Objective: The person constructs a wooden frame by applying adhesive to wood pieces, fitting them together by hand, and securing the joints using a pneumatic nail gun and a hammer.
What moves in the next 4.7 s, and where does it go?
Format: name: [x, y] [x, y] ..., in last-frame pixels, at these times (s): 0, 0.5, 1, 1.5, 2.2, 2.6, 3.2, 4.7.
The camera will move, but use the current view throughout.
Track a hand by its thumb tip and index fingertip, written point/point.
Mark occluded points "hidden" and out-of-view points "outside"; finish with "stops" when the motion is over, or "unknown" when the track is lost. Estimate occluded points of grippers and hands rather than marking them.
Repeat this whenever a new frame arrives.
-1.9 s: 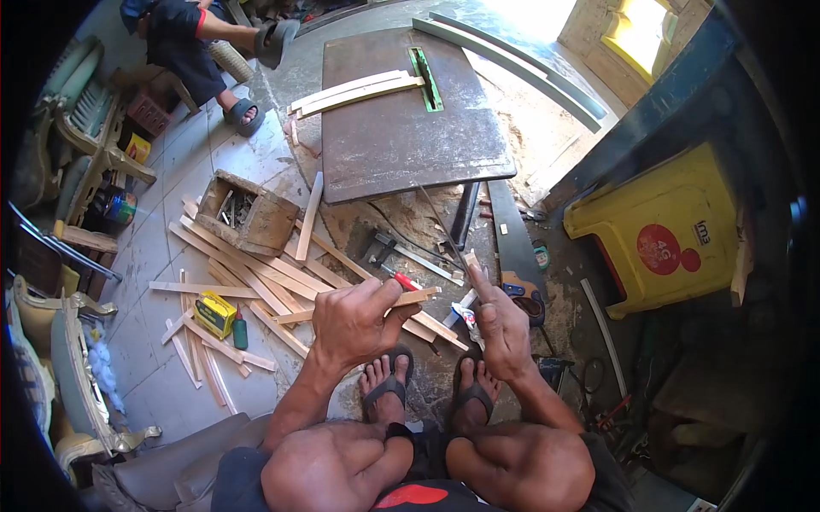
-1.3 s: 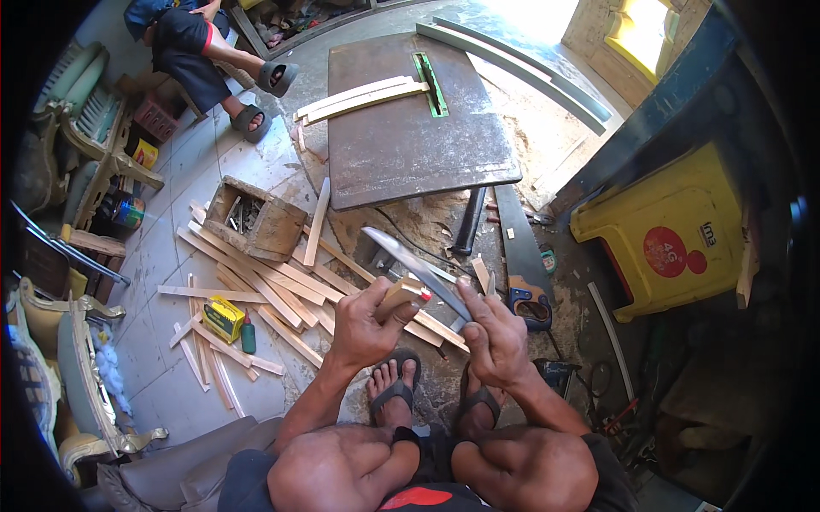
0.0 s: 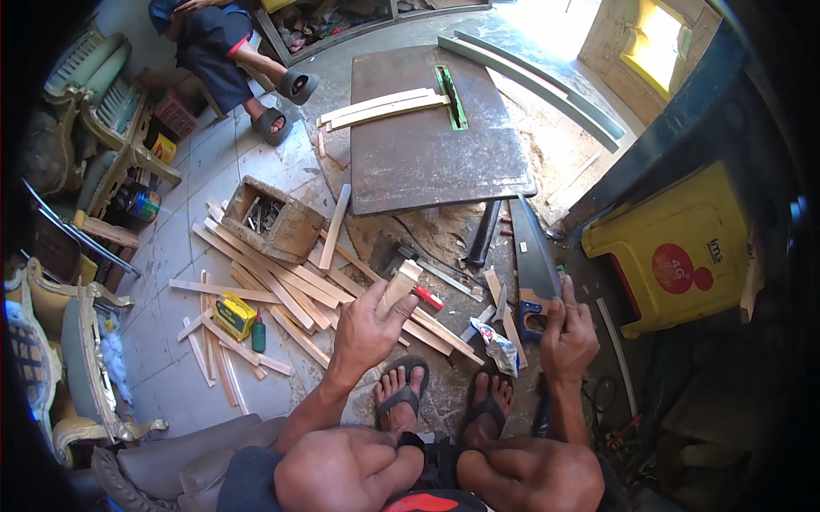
wooden strip with tenon end: [392, 296] [355, 290] [330, 284] [356, 288] [375, 305] [356, 307] [354, 308] [423, 294]
wooden strip with notched end: [441, 330] [441, 330] [427, 314] [438, 310] [454, 303] [449, 300] [458, 307] [504, 292]
long metal file: [564, 287] [579, 308] [575, 296] stops
left hand: [418, 293]/[396, 291] [372, 282]/[370, 287] [344, 278]/[346, 282] [363, 286]/[364, 276] [401, 306]/[394, 283] [397, 301]/[389, 272] [419, 308]/[412, 282] [447, 282]/[449, 261]
right hand: [557, 299]/[574, 273] [576, 343]/[584, 336] [455, 344]/[457, 332] [462, 350]/[468, 332] [473, 349]/[470, 320] [451, 332]/[447, 305] [444, 329]/[441, 304] [472, 290]/[469, 259]

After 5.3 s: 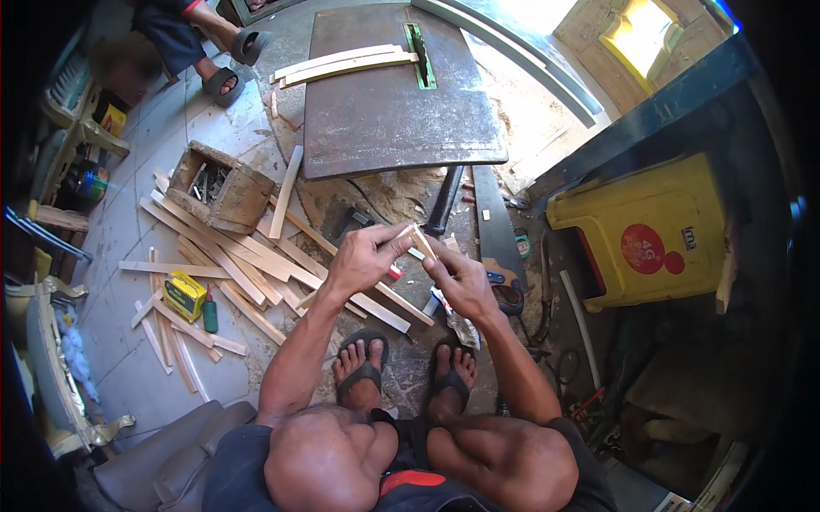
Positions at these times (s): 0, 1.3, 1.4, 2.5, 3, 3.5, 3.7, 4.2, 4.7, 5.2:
wooden strip with tenon end: [359, 269] [376, 318] [377, 318] [385, 318] [372, 290] [374, 286] [373, 286] [312, 258] [321, 272] [333, 281]
wooden strip with notched end: [436, 260] [463, 299] [463, 299] [460, 297] [451, 290] [456, 307] [456, 306] [393, 253] [397, 267] [408, 288]
white and blue glue pouch: [459, 321] [441, 323] [443, 325] [446, 338] [436, 295] [444, 301] stops
left hand: [409, 239]/[404, 220] [401, 282]/[403, 309] [404, 283]/[406, 310] [418, 298]/[424, 295] [397, 278]/[401, 270] [404, 279]/[399, 266] [404, 280]/[399, 267] [382, 250]/[376, 221] [392, 276]/[394, 244] [415, 300]/[416, 266]
right hand: [429, 261]/[427, 241] [441, 303]/[442, 303] [439, 301]/[442, 306] [431, 304]/[431, 312] [431, 291]/[437, 274] [417, 295]/[428, 269] [415, 297]/[424, 268] [375, 258]/[382, 227] [381, 270]/[384, 244] [385, 289]/[393, 260]

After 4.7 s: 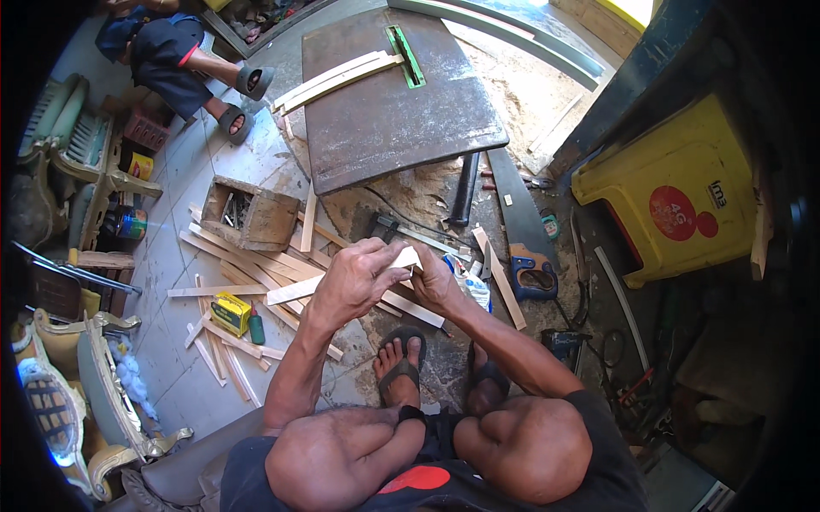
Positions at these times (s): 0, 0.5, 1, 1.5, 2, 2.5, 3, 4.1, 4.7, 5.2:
wooden strip with tenon end: [338, 279] [349, 286] [345, 285] [348, 282] [353, 283] [348, 284] [348, 285] [338, 275] [333, 282] [328, 293]
wooden strip with notched end: [419, 265] [432, 284] [428, 286] hidden hidden hidden hidden hidden [426, 279] [411, 271]
blue pneumatic nail gun: [562, 346] [562, 346] [562, 346] [576, 347] [526, 304] [471, 294] [469, 288] [567, 352] [560, 361] [560, 361]
left hand: [406, 275]/[405, 244] [430, 295]/[427, 262] [422, 294]/[417, 264] [427, 295]/[425, 268] [430, 296]/[428, 271] [430, 294]/[428, 271] [429, 294]/[428, 269] [408, 283]/[404, 255] [398, 282]/[394, 256] [394, 273]/[383, 245]
right hand: [405, 270]/[402, 244] [411, 287]/[414, 259] [524, 319]/[538, 292] [592, 402]/[597, 395] [536, 331]/[530, 304] [503, 310]/[491, 284] [500, 308]/[491, 278] [562, 359]/[568, 348] [412, 290]/[404, 266] [408, 281]/[402, 254]

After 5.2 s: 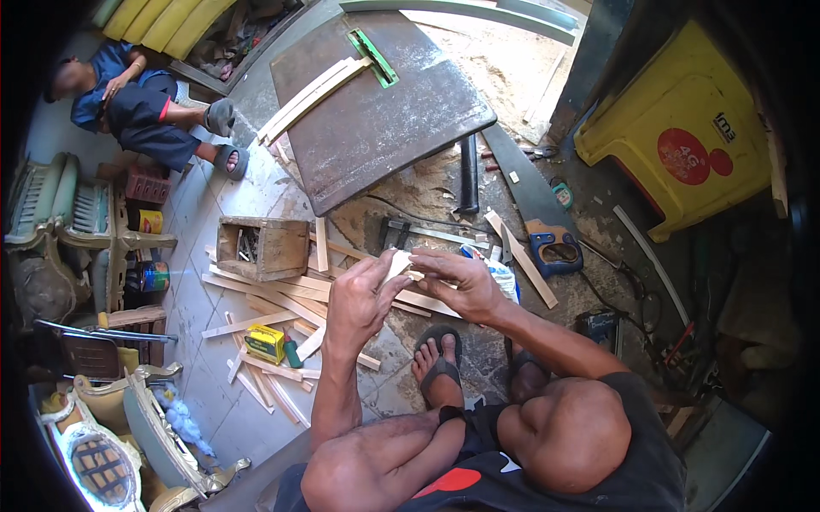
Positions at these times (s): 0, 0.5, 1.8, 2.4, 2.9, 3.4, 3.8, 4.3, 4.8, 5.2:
wooden strip with tenon end: [346, 311] [355, 303] [356, 216] [378, 195] [358, 216] [355, 216] [344, 268] [342, 287] [357, 312] [379, 309]
wooden strip with notched end: [425, 273] [426, 270] [379, 116] [394, 110] [394, 110] [396, 109] [426, 114] [451, 119] [460, 188] [447, 204]
left hand: [408, 279]/[392, 252] [399, 268]/[383, 245] [318, 138]/[323, 148] [341, 151]/[334, 155] [334, 157]/[329, 148] [338, 159]/[329, 147] [328, 179]/[341, 175] [334, 194]/[354, 194] [337, 227]/[359, 210] [348, 222]/[368, 205]
right hand: [425, 283]/[413, 258] [426, 277]/[409, 255] [361, 123]/[325, 130] [372, 124]/[341, 128] [374, 129]/[340, 130] [378, 130]/[341, 130] [380, 150]/[349, 152] [385, 174]/[372, 170] [432, 193]/[399, 171] [431, 218]/[385, 192]

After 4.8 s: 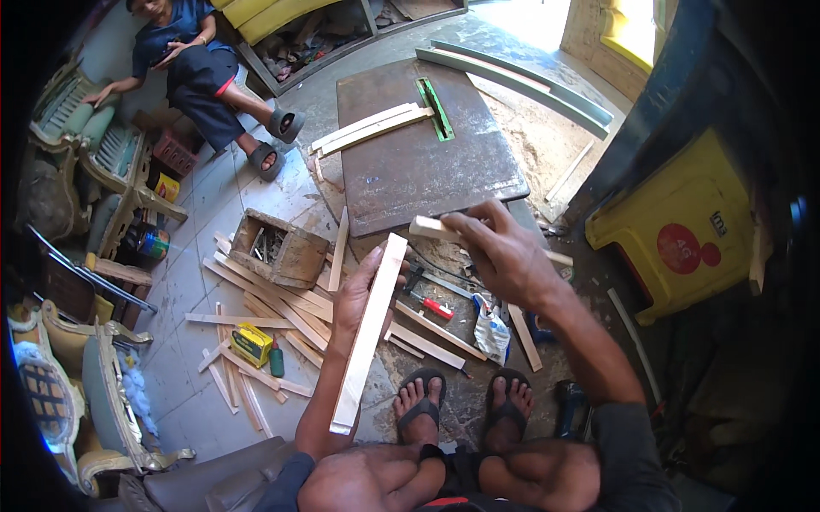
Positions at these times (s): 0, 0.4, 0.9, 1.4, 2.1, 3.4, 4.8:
wooden strip with tenon end: [369, 333] [391, 334] [391, 319] [386, 289] [383, 285] [376, 312] [379, 296]
wooden strip with notched end: [493, 243] [479, 254] [489, 260] [484, 265] [479, 272] [466, 315] [448, 295]
left hand: [372, 251]/[394, 242] [385, 249]/[404, 240] [371, 253]/[384, 234] [391, 270]/[392, 244] [393, 272]/[397, 249] [417, 290]/[417, 268] [416, 286]/[413, 275]
right hand: [468, 242]/[447, 216] [460, 264]/[431, 231] [468, 271]/[442, 241] [462, 276]/[435, 245] [458, 283]/[432, 253] [439, 301]/[436, 278] [465, 311]/[469, 285]

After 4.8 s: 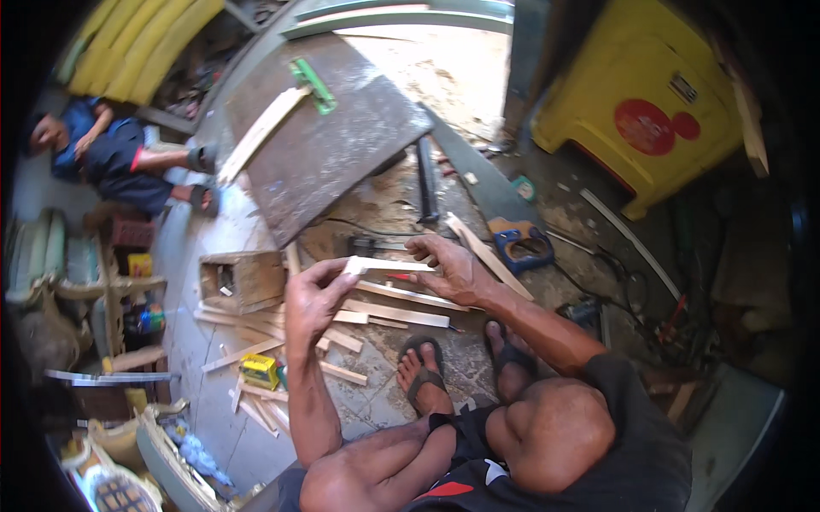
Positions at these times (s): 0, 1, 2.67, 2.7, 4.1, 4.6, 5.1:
wooden strip with tenon end: [323, 297] [344, 305] [340, 325] [340, 325] [336, 326] [316, 322] [341, 325]
wooden strip with notched end: [395, 266] [403, 276] [404, 286] [403, 286] [398, 288] [372, 269] [388, 272]
blue pneumatic nail gun: [580, 316] [578, 319] [448, 268] [446, 268] [503, 248] [585, 324] hidden
left hand: [353, 274]/[350, 261] [364, 297]/[360, 280] [397, 295]/[390, 275] [398, 295]/[391, 274] [396, 291]/[390, 271] [357, 285]/[341, 262] [358, 295]/[351, 268]
right hand: [418, 276]/[414, 247] [577, 340]/[589, 328] [469, 274]/[438, 252] [464, 274]/[437, 252] [520, 281]/[513, 260] [572, 326]/[577, 300] [396, 306]/[376, 263]

